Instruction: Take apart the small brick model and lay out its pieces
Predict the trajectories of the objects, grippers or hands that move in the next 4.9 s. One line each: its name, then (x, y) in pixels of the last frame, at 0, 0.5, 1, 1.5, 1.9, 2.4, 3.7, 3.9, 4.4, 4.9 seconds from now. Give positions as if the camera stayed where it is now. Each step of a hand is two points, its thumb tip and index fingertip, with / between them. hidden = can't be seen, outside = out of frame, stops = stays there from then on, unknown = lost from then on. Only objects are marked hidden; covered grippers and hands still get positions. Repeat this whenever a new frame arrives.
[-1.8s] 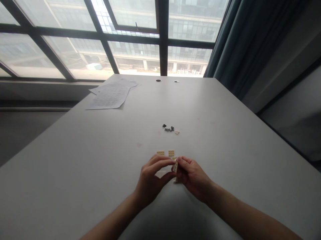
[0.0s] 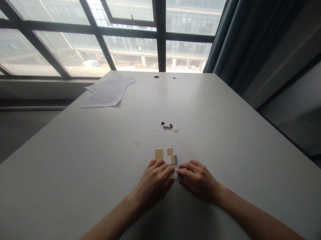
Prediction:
small white brick: hidden hidden hidden (164, 128) (162, 128) (164, 133) (171, 151) (162, 162) (160, 167) (161, 168)
left hand: (173, 178)/(173, 176) (173, 178)/(174, 175) (168, 173)/(167, 167) (161, 130)/(165, 125) (162, 128)/(163, 128) (168, 138)/(166, 138) (149, 134)/(149, 137) (150, 136)/(150, 138) (152, 138)/(152, 140) (155, 139)/(154, 137)
right hand: (182, 180)/(176, 173) (181, 179)/(175, 172) (184, 173)/(180, 167) (185, 169)/(182, 164) (185, 169)/(181, 164) (186, 163)/(183, 155) (175, 153)/(170, 154) (166, 164)/(161, 166) (160, 168)/(160, 170) (183, 148)/(182, 147)

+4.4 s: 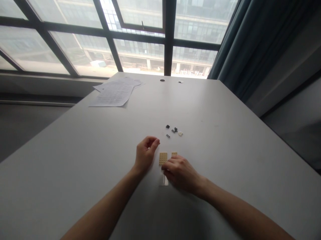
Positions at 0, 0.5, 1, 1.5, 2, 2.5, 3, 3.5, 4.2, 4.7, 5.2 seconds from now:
small gray plate: (168, 136) (168, 136) (168, 136) (170, 132) (167, 133) (165, 134) (164, 135) (166, 130) (187, 146) (189, 161) (187, 162)
small gray plate: (173, 131) (173, 131) (173, 131) (171, 131) (170, 133) (172, 135) (171, 135) (173, 131) (189, 149) (190, 162) (189, 162)
left hand: (158, 140)/(158, 142) (160, 141)/(159, 140) (168, 138)/(166, 134) (167, 138)/(167, 134) (166, 137)/(166, 136) (165, 138)/(166, 135) (163, 139)/(166, 133) (167, 132)/(167, 130) (185, 150)/(186, 145) (187, 166)/(189, 162) (185, 164)/(187, 161)
right hand: (165, 171)/(164, 174) (188, 152)/(187, 151) (180, 136)/(178, 131) (174, 131)/(171, 130) (173, 133)/(168, 134) (171, 137)/(171, 134) (171, 137)/(170, 133) (172, 132)/(171, 131) (189, 152)/(188, 149) (191, 167)/(190, 162) (189, 165)/(189, 161)

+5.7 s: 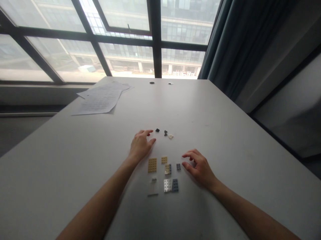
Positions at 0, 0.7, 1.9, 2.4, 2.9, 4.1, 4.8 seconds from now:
black square piece: (157, 130) (165, 145) (180, 158) stops
tiny black piece: (166, 135) (166, 135) (166, 135) (166, 135) (164, 136) (152, 145) (153, 138)
tiny black piece: (166, 132) (166, 132) (166, 132) (166, 132) (166, 132) (159, 141) (169, 135)
left hand: (154, 139)/(154, 132) (164, 143)/(165, 143) (157, 145)/(154, 145) (160, 141)/(161, 135) (162, 135)/(163, 136) (154, 146)/(153, 143) (151, 135)/(156, 137)
right hand: (185, 163)/(183, 158) (183, 162)/(182, 155) (183, 159)/(180, 159) (179, 145)/(177, 141) (167, 131)/(164, 131) (161, 143)/(158, 142) (171, 133)/(168, 136)

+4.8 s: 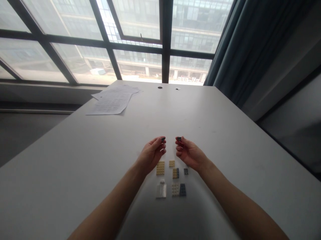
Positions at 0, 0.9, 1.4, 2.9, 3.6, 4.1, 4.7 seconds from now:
tiny black piece: (163, 140) (183, 155) (185, 156) hidden (185, 156) stops
tiny black piece: (179, 139) (190, 154) (188, 156) hidden (188, 156) stops
small white square piece: (178, 141) (178, 141) (178, 141) (190, 153) (194, 181) stops
left hand: (161, 138)/(165, 140) (182, 157)/(185, 154) (184, 156)/(185, 156) (190, 154)/(191, 156) (149, 155)/(148, 156) (150, 159)/(152, 155) (162, 206)/(167, 174)
right hand: (181, 137)/(177, 139) (191, 156)/(189, 153) (190, 156)/(189, 157) (190, 156)/(190, 149) (195, 186)/(192, 183) (200, 174)/(195, 168) (188, 170)/(184, 162)

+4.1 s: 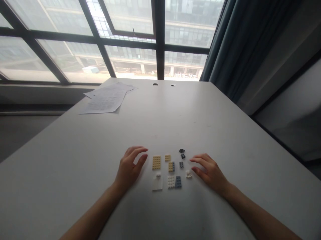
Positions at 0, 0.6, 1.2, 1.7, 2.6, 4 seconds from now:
large tan plate: (156, 163) (156, 163) (154, 157) (154, 153) (195, 142) (196, 143)
small tan plates: (168, 158) (168, 158) (168, 158) (168, 158) (168, 158) (181, 151)
black square piece: (183, 157) (183, 157) (183, 157) (183, 157) hidden (197, 154)
tiny black piece: (181, 151) (181, 151) (181, 151) (181, 149) (206, 142) (207, 142)
tiny black piece: (183, 151) (183, 151) (183, 150) (183, 148) (207, 142) (209, 142)
left hand: (145, 155)/(147, 151) (158, 198)/(163, 168) (160, 186)/(160, 163) (160, 176)/(159, 158) (211, 162)/(200, 152) (188, 170)/(187, 157)
right hand: (194, 167)/(190, 161) (183, 164)/(179, 156) (184, 155)/(181, 152) (181, 161)/(179, 153) (205, 152)/(205, 143) (201, 163)/(194, 156)

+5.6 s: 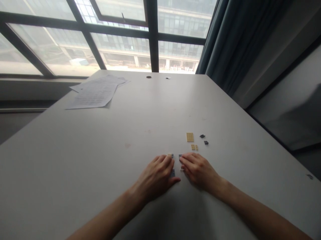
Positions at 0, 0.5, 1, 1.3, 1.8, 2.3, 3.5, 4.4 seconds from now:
white studded plate: (165, 176) (165, 176) (165, 176) (165, 176) (165, 176) (166, 173) (198, 172) (198, 172)
gray and white plate pair: (173, 173) (173, 173) (173, 173) (173, 173) (173, 173) (173, 173) (205, 174) (205, 174)
tan and gray plate pair: (171, 157) (199, 156) stops
smooth white tile: (151, 179) (151, 179) (151, 179) (151, 179) (151, 179) (151, 179) hidden (184, 162)
small gray plate: (180, 156) (209, 152) stops
small gray plate: (182, 155) (211, 151) stops
small white square piece: (183, 169) (183, 169) (183, 169) (183, 169) (183, 169) (184, 169) (216, 166) (216, 165)
left hand: (179, 180)/(175, 164) (211, 179)/(201, 166) (197, 162)/(193, 151) (200, 164)/(196, 153) (163, 170)/(165, 160) (182, 211)/(178, 181) (151, 224)/(160, 181) (191, 193)/(191, 158)
right hand: (183, 166)/(178, 161) (212, 158)/(207, 154) (207, 154)/(201, 149) (200, 152)/(194, 148) (201, 168)/(193, 161) (189, 180)/(181, 173) (220, 167)/(215, 159) (221, 169)/(216, 162)

